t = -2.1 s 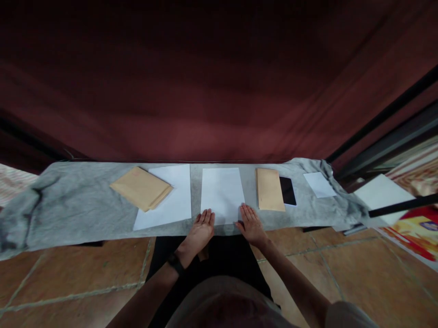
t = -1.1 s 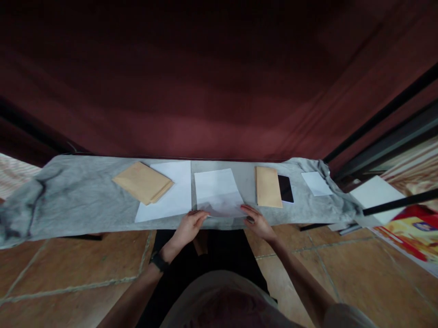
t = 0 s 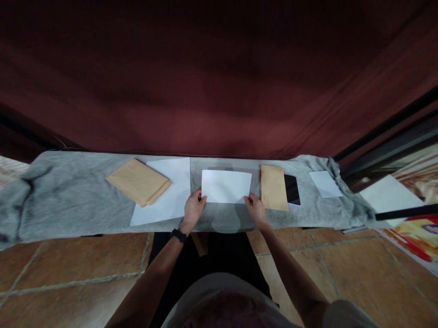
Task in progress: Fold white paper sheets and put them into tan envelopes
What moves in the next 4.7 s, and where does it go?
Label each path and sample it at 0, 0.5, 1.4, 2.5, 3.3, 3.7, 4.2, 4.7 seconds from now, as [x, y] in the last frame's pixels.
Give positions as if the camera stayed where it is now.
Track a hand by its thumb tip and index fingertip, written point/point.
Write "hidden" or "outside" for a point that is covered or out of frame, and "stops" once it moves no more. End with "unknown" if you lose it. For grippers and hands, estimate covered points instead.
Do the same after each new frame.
left hand: [205, 197]/[204, 196] [205, 199]/[203, 190] [220, 191]/[220, 180] [222, 190]/[221, 180] [222, 206]/[223, 193] [219, 210]/[215, 197] [217, 211]/[210, 198] [228, 203]/[222, 190]
right hand: [245, 198]/[244, 201] [246, 200]/[246, 192] [224, 188]/[225, 180] [226, 188]/[229, 179] [227, 205]/[229, 193] [231, 210]/[236, 197] [245, 198]/[247, 194] unknown

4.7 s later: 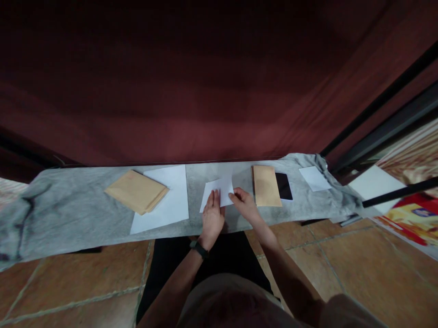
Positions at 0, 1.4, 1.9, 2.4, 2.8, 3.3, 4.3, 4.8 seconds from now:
left hand: [222, 203]/[217, 191] [222, 210]/[221, 197] [215, 198]/[212, 188] [214, 200]/[210, 190] [218, 207]/[213, 195] [219, 204]/[216, 192] [213, 196]/[207, 187] [209, 205]/[202, 194]

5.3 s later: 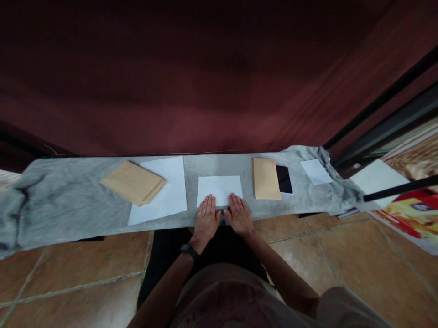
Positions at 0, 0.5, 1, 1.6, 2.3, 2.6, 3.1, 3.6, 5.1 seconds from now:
white paper sheet: [220, 190] [220, 191] [220, 190] [221, 191] [229, 198] [223, 196] [221, 194] [220, 196] [224, 174]
left hand: [217, 212]/[214, 199] [212, 214]/[205, 201] [212, 213]/[204, 201] [218, 207]/[220, 194] [207, 197]/[220, 189] [203, 194]/[215, 186] [203, 202]/[216, 195] [215, 193]/[219, 183] [212, 169]/[212, 170]
right hand: [225, 211]/[229, 197] [240, 205]/[240, 197] [239, 195]/[240, 196] [236, 199]/[238, 204] [239, 192]/[234, 188] [237, 197]/[230, 188] [239, 204]/[229, 197] [220, 195]/[217, 186] [239, 172]/[239, 168]

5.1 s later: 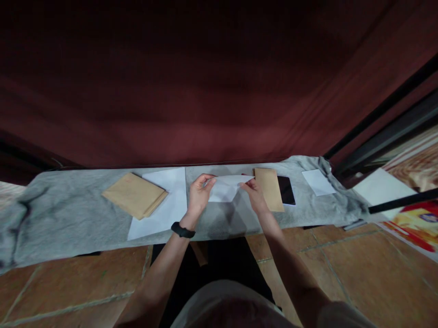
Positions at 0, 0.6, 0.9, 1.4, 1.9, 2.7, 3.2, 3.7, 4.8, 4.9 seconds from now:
white paper sheet: [226, 187] [221, 206] [221, 204] [223, 205] [223, 207] [222, 207] [222, 204] [223, 207] [221, 202] [220, 201]
left hand: [214, 182]/[214, 183] [206, 219]/[217, 217] [236, 207]/[236, 198] [223, 196]/[219, 186] [217, 206]/[216, 195] [231, 200]/[234, 190] [231, 226]/[233, 211] [213, 227]/[218, 224] [207, 213]/[208, 217] [207, 212]/[208, 217]
right hand: [241, 184]/[240, 180] [242, 223]/[231, 216] [238, 225]/[229, 216] [238, 226]/[230, 216] [238, 227]/[229, 217] [237, 227]/[230, 217] [238, 226]/[230, 217] [237, 224]/[231, 221] [235, 206]/[233, 209] [235, 205]/[233, 209]

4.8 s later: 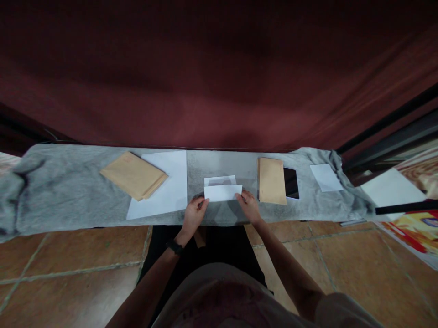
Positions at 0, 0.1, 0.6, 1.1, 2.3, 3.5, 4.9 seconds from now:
left hand: [207, 200]/[208, 203] [207, 198]/[208, 203] [207, 193]/[207, 199] [206, 190]/[205, 195] [206, 191]/[204, 194] [216, 197]/[208, 185] [220, 195]/[213, 183]
right hand: [237, 194]/[234, 197] [237, 194]/[234, 197] [235, 189]/[234, 191] [234, 186]/[235, 185] [225, 201]/[230, 188] [230, 199]/[234, 188] unknown

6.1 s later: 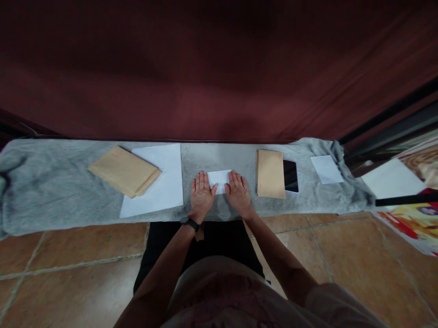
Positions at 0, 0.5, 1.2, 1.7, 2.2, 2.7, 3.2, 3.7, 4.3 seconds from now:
right hand: [227, 186]/[230, 174] [226, 186]/[228, 174] [220, 193]/[223, 181] [225, 193]/[229, 180] [229, 192]/[232, 180] [231, 192]/[233, 180] [225, 193]/[223, 181] [221, 196]/[222, 184] [226, 197]/[231, 183]

